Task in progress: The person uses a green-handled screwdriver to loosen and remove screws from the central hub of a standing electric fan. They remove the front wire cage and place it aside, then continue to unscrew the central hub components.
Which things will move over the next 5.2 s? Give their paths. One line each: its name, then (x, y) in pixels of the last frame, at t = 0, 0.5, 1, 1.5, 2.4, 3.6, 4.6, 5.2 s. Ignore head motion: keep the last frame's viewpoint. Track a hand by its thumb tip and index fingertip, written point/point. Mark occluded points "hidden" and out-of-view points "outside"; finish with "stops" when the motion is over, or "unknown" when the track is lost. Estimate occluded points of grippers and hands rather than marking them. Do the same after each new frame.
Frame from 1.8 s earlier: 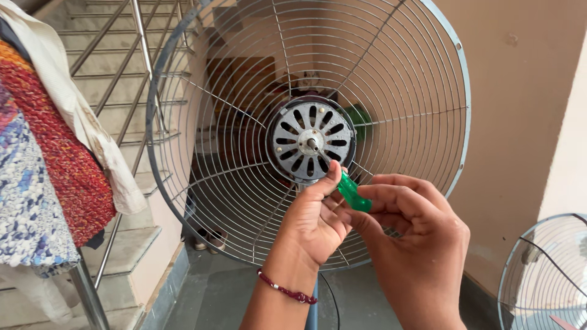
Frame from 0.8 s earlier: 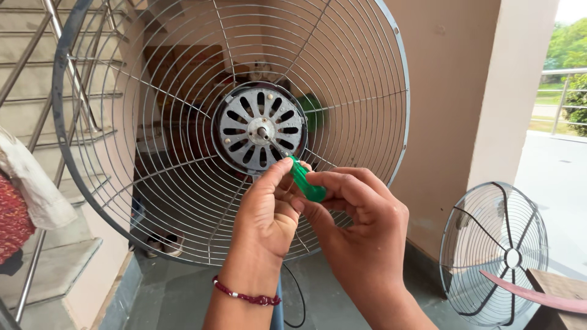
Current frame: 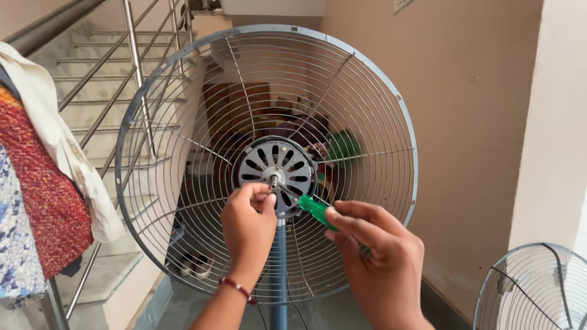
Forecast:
green-handled screwdriver: (309, 204) (290, 192) (287, 192) (285, 199) (303, 211) (316, 217) (283, 232) (286, 228)
left hand: (273, 197)/(268, 193) (273, 193)/(268, 185) (269, 194)/(269, 185) (262, 196)/(263, 190) (287, 189)/(282, 177) stops
right hand: (337, 225)/(328, 206) (304, 216)/(312, 200) (308, 216)/(324, 195) (300, 227)/(318, 208) (321, 241)/(338, 219) (339, 238)/(352, 222) (274, 271)/(287, 246) (287, 263)/(295, 238)

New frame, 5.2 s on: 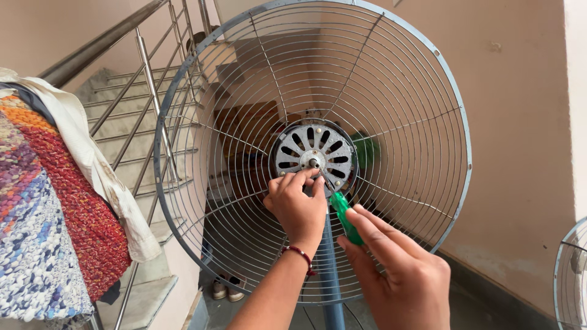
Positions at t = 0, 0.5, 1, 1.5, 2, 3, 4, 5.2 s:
green-handled screwdriver: (339, 204) (357, 208) (318, 233) (289, 256) (344, 199) (337, 199) (339, 199) (352, 206)
left hand: (322, 180)/(318, 173) (319, 186)/(315, 176) (312, 236)/(324, 221) (302, 258)/(311, 250) (299, 252)/(319, 249) (295, 255)/(317, 248) unknown
right hand: (346, 242)/(352, 211) (387, 237)/(389, 210) (374, 242)/(360, 235) (294, 263)/(295, 249) (354, 214)/(362, 196) (344, 213)/(353, 197) (345, 209)/(359, 199) (361, 202)/(373, 203)

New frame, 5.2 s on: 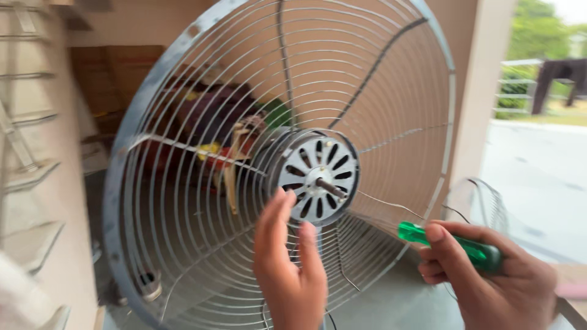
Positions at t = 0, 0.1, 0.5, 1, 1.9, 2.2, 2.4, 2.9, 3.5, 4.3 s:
green-handled screwdriver: (413, 233) (412, 230) (413, 237) (415, 241) (454, 256) (456, 273) (430, 271) (433, 240) (475, 272) (463, 296)
left hand: (305, 224)/(290, 196) (298, 197)/(299, 165) (317, 194)/(350, 175) (324, 198)/(351, 174) (327, 211)/(349, 187) (338, 275)/(333, 228) (335, 274)/(338, 268) (366, 281)/(348, 232) (376, 226)/(379, 202) (372, 213)/(386, 205)
right hand: (436, 234)/(437, 230) (446, 228)/(439, 224) (453, 243)/(440, 241) (457, 245)/(439, 243) (545, 248)/(495, 253) (574, 293)/(502, 280) (528, 290)/(470, 277) (519, 247)/(471, 245) (520, 238)/(501, 250) (523, 266)/(492, 271)

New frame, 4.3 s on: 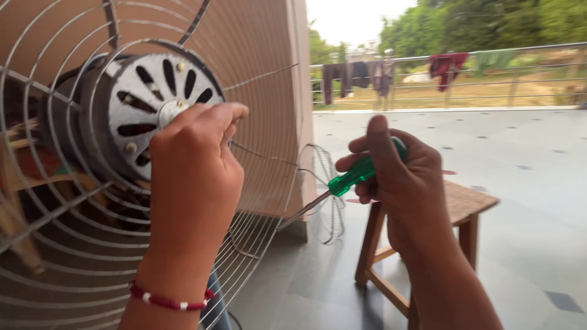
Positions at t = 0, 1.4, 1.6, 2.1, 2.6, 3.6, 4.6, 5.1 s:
green-handled screwdriver: (344, 183) (324, 166) (325, 167) (327, 168) (329, 165) (331, 165) (328, 167) (327, 169)
left hand: (228, 128)/(242, 110) (199, 137)/(215, 128) (215, 133)/(228, 126) (211, 124)/(222, 124) (202, 124)/(198, 128) (204, 129)/(202, 133) (209, 129)/(207, 134) (200, 133)/(202, 133)
right hand: (379, 122)/(357, 151) (371, 164)/(358, 151) (370, 163)/(358, 150) (371, 162)/(359, 149) (376, 158)/(366, 145) (380, 155)/(369, 144) (375, 157)/(364, 146) (372, 158)/(362, 148)

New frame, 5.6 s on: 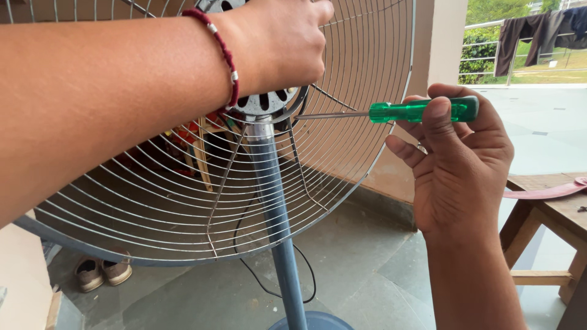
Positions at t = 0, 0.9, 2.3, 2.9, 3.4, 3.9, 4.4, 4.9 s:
green-handled screwdriver: (383, 112) (388, 107) (433, 119) outside outside outside outside outside
left hand: (281, 61)/(284, 62) (273, 65)/(273, 66) (368, 125)/(352, 113) (542, 192)/(534, 191) (583, 222)/(577, 220) (586, 220)/(580, 217) (581, 223)/(569, 217) outside/(561, 202)
right hand: (441, 101)/(438, 93) (450, 95)/(447, 89) (495, 95)/(489, 99) outside outside outside outside outside

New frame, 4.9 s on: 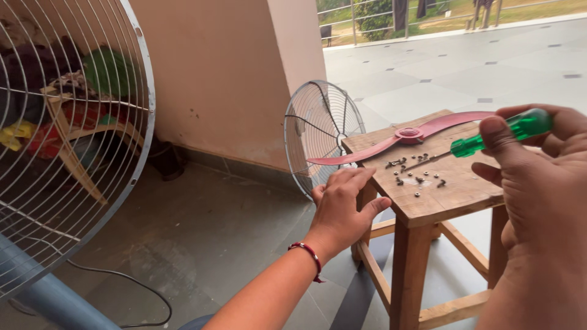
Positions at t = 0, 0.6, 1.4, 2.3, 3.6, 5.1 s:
green-handled screwdriver: (468, 146) (325, 157) (36, 168) (91, 144) outside outside
left hand: (390, 203)/(373, 171) (300, 187)/(269, 156) (26, 209)/(53, 206) outside outside outside
right hand: (485, 115)/(504, 114) (321, 139)/(335, 136) (31, 122)/(66, 109) (125, 152)/(126, 140) outside outside

